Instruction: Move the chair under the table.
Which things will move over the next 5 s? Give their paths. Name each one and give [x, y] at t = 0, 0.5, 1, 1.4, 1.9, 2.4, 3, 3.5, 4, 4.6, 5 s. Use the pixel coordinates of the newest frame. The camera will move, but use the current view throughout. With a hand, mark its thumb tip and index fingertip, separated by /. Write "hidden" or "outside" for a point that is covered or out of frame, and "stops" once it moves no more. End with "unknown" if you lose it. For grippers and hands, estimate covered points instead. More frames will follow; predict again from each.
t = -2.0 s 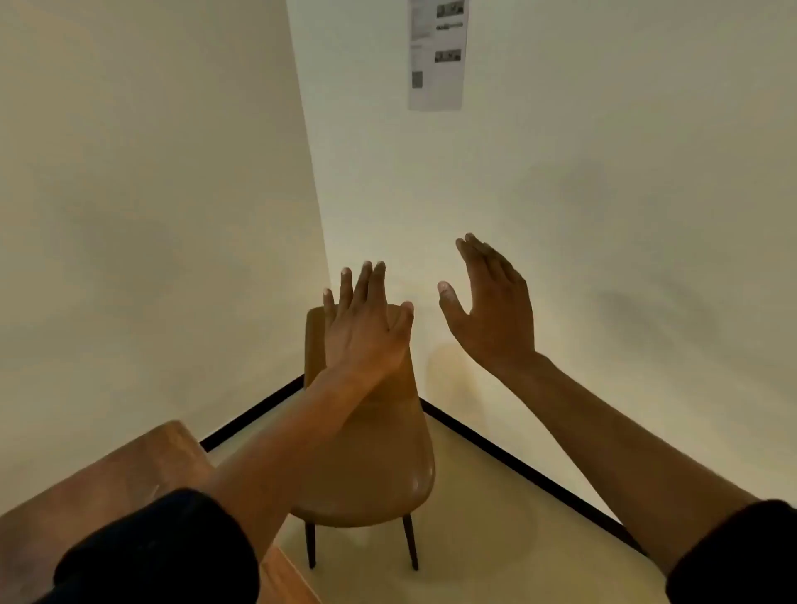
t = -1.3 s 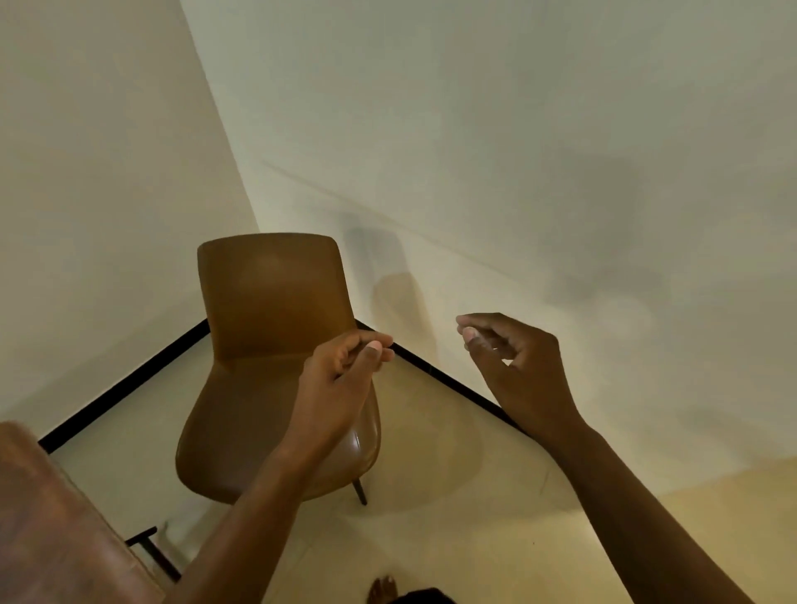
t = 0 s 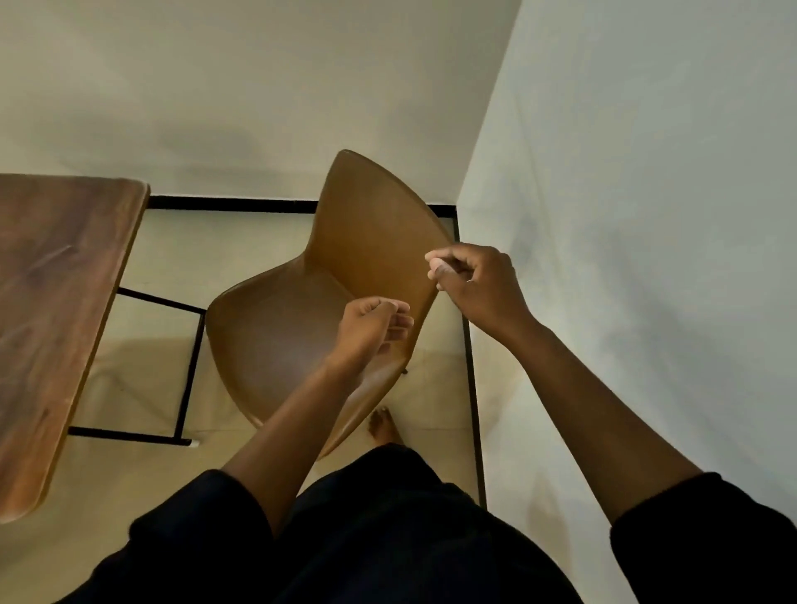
brown chair with black legs: [326, 299] [326, 299] [326, 299] [347, 308] [351, 311] [338, 306] [280, 337] [264, 353] [256, 353] [231, 347] [229, 348]
left hand: [392, 306]/[410, 313] [382, 245]/[395, 248] [357, 265]/[364, 266] [388, 288]/[394, 299] unknown
right hand: [435, 260]/[429, 251] [370, 201]/[365, 202] [318, 220]/[309, 220] [324, 218]/[315, 217] [327, 212]/[331, 205] [309, 203]/[311, 197] [271, 230]/[274, 220] [259, 254]/[265, 246] [260, 259]/[267, 254] [312, 286]/[277, 286] [301, 253]/[275, 277]

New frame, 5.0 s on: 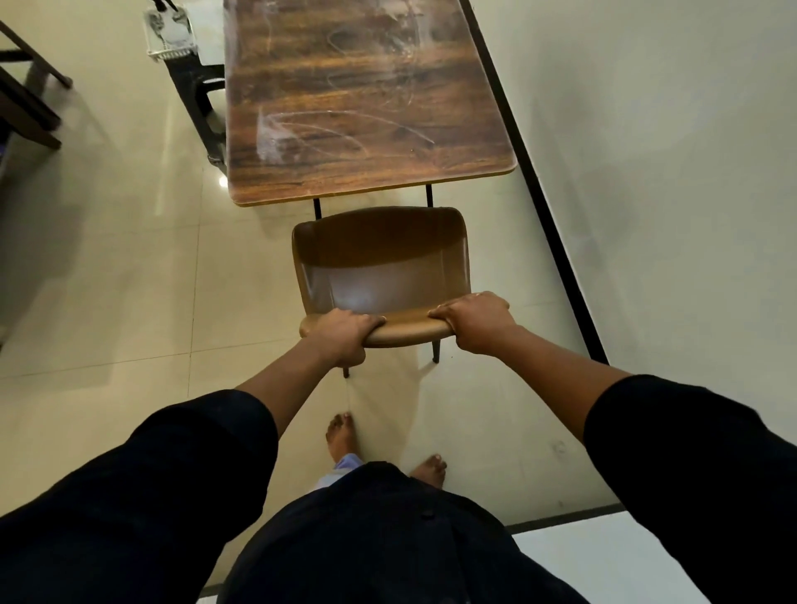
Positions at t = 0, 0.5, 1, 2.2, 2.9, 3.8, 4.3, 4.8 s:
brown chair with black legs: [386, 284] [389, 282] [387, 281] [334, 308] [334, 308] [334, 308] hidden hidden
left hand: [359, 336]/[385, 309] [362, 341]/[389, 314] [369, 349]/[391, 319] [588, 226]/[590, 220] [653, 134]/[652, 131] outside outside outside
right hand: [460, 328]/[427, 310] [464, 322]/[429, 308] [463, 331]/[438, 316] [637, 226]/[629, 220] [692, 129]/[684, 125] outside outside outside

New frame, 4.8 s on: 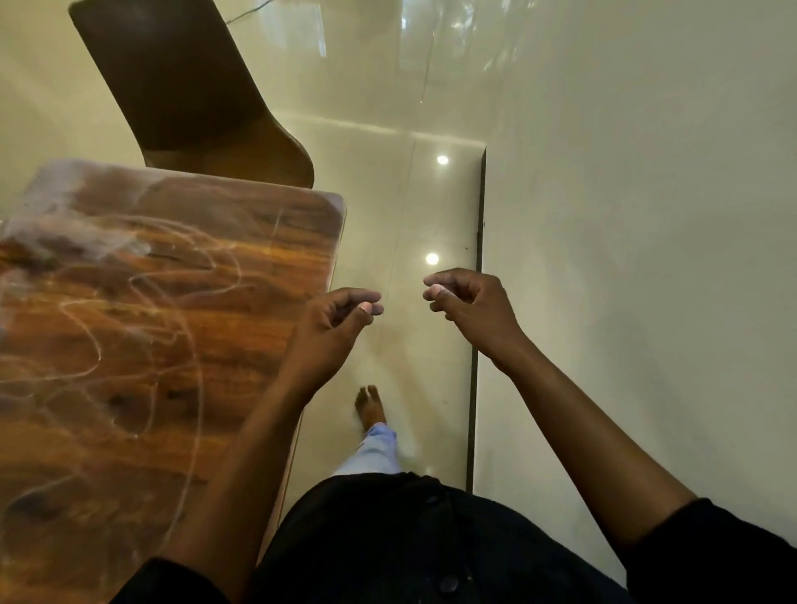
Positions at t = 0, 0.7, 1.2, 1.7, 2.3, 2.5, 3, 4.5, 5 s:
left hand: [363, 306]/[378, 296] [352, 139]/[360, 138] [364, 63]/[371, 57] [350, 7]/[353, 7] outside outside outside [205, 39]/[220, 59] [218, 51]/[219, 48]
right hand: [436, 290]/[428, 285] [398, 119]/[393, 120] [402, 37]/[396, 40] outside outside outside outside [117, 59]/[111, 72] [117, 69]/[114, 73]

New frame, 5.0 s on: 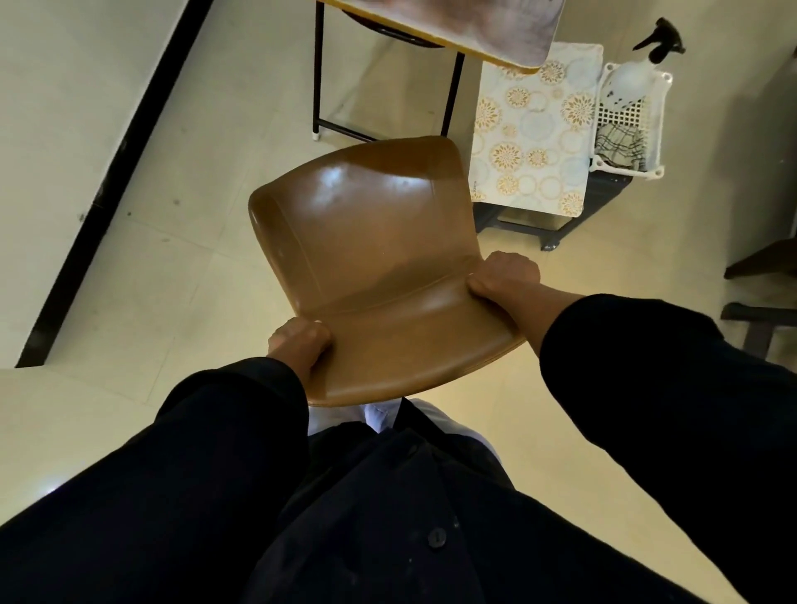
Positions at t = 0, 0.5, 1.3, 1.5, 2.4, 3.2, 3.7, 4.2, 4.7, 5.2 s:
brown chair with black legs: [384, 274] [371, 257] [321, 175] [313, 161] [298, 145] [302, 134] [297, 132] [291, 134] [292, 135] [299, 132]
left hand: [320, 326]/[321, 342] [283, 306]/[277, 305] [207, 148]/[199, 149] [200, 130]/[192, 129] [236, 161]/[247, 168] [178, 181]/[219, 165] [178, 176]/[219, 161] [170, 181]/[212, 164] [193, 177]/[229, 146] [252, 178]/[284, 155]
right hand: [482, 274]/[490, 278] [468, 261]/[473, 261] [389, 190]/[395, 198] [377, 183]/[384, 190] [287, 173]/[308, 202] [323, 224]/[317, 189] [315, 209]/[305, 179] [303, 207]/[293, 181] [288, 209]/[286, 187] [320, 193]/[325, 181]

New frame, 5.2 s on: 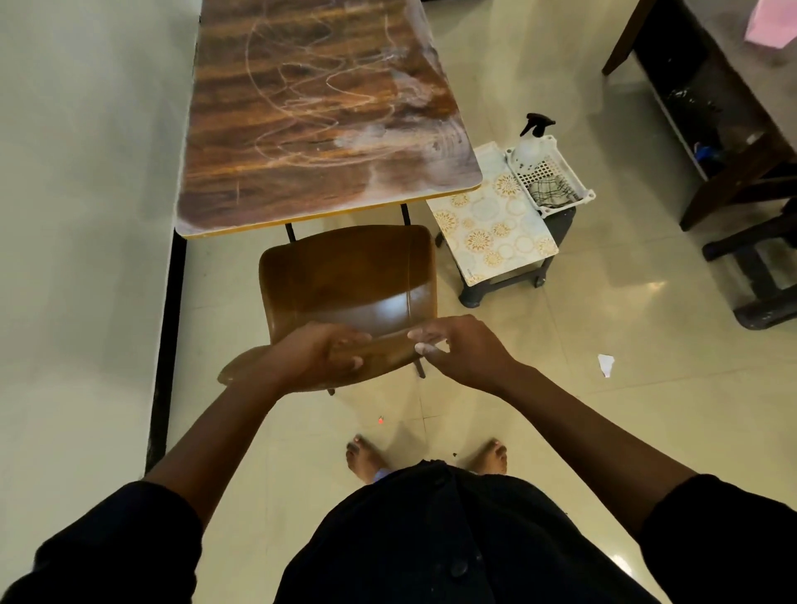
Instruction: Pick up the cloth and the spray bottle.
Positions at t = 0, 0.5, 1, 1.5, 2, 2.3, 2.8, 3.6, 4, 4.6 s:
brown chair with black legs: [349, 309] [326, 315] stops
left hand: [357, 362]/[366, 333] [546, 305]/[552, 299] [651, 214]/[668, 209] [681, 133]/[700, 131] [733, 64]/[751, 56] [732, 36]/[749, 27] outside outside outside [535, 11]/[528, 4]
right hand: [418, 346]/[411, 335] [594, 301]/[586, 293] [710, 213]/[701, 209] [755, 116]/[744, 118] [795, 45]/[785, 52] [792, 9]/[786, 14] outside outside outside outside

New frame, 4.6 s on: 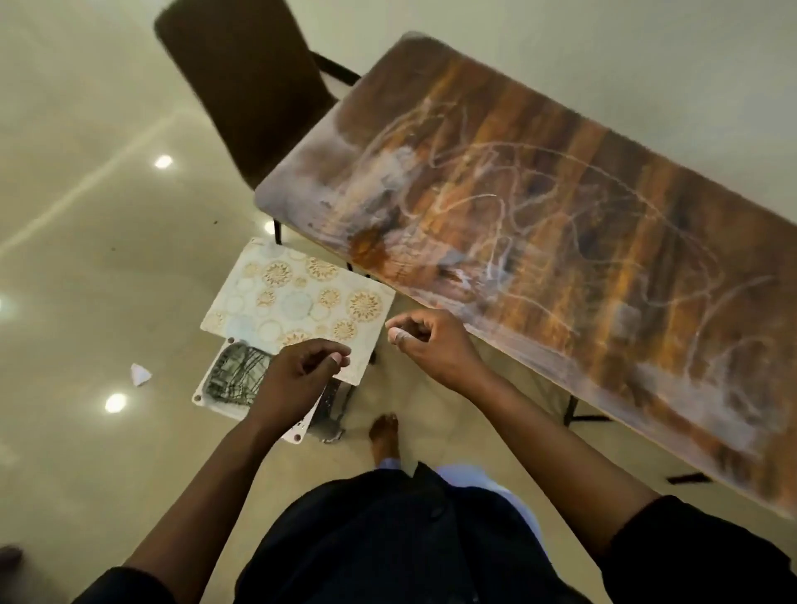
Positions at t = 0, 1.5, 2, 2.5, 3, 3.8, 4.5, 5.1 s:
checked cloth: [237, 374] [232, 374] [221, 371] [205, 357] [263, 338] [286, 325] [366, 278] [491, 295]
white spray bottle with black nozzle: [291, 383] [291, 383] [291, 383] [291, 383] [291, 383] [280, 382] [307, 346] [408, 331]
left hand: [332, 358]/[346, 355] [265, 397]/[247, 387] [234, 379]/[217, 377] [212, 366]/[208, 358] [290, 403]/[266, 379] [283, 377]/[277, 367] [321, 303]/[318, 295] [456, 298]/[461, 291]
right hand: [393, 332]/[389, 328] [261, 362]/[256, 365] [224, 362]/[222, 362] [216, 367]/[222, 360] [269, 336]/[260, 335] [287, 322]/[282, 323] [367, 274]/[366, 270] [492, 294]/[491, 288]

